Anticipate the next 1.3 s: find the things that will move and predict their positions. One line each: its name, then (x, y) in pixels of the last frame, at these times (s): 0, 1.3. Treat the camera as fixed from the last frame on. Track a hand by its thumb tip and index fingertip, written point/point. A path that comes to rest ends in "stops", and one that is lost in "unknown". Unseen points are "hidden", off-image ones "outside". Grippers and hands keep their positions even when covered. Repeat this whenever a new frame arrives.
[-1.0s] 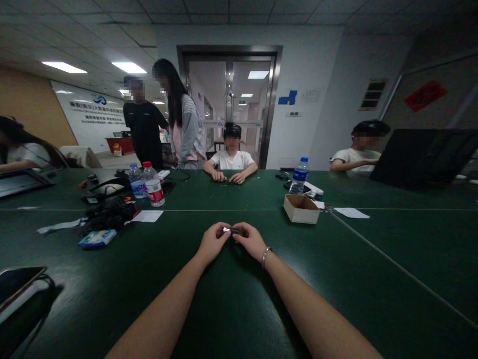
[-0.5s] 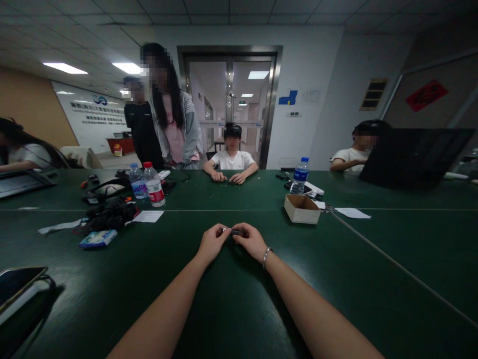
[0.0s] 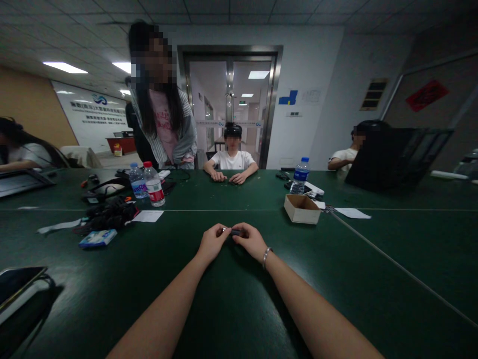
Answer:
right hand: (233, 238)/(232, 230) (237, 225)/(237, 230)

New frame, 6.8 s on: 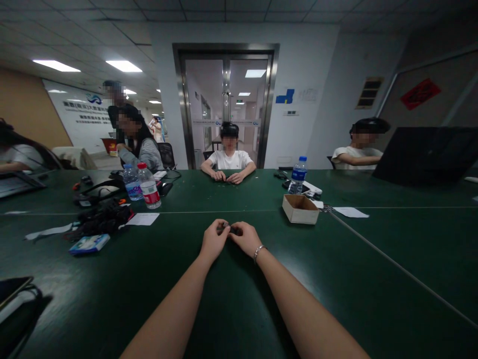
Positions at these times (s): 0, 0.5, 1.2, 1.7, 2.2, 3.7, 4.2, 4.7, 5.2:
right hand: (230, 235)/(230, 231) (234, 227)/(235, 221) stops

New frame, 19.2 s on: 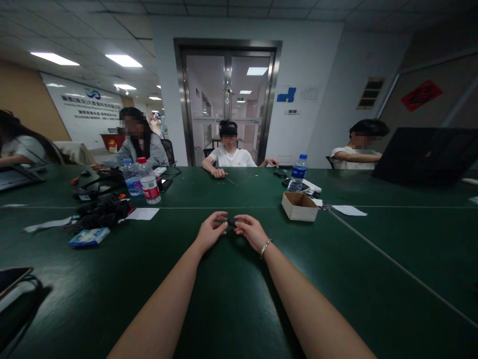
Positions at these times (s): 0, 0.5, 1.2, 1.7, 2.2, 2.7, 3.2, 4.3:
left hand: (229, 223)/(228, 215) (230, 225)/(228, 221) (227, 220)/(226, 225) (223, 218)/(224, 228) (223, 219)/(224, 231) (229, 224)/(228, 223) (227, 218)/(226, 229) (228, 221)/(227, 218)

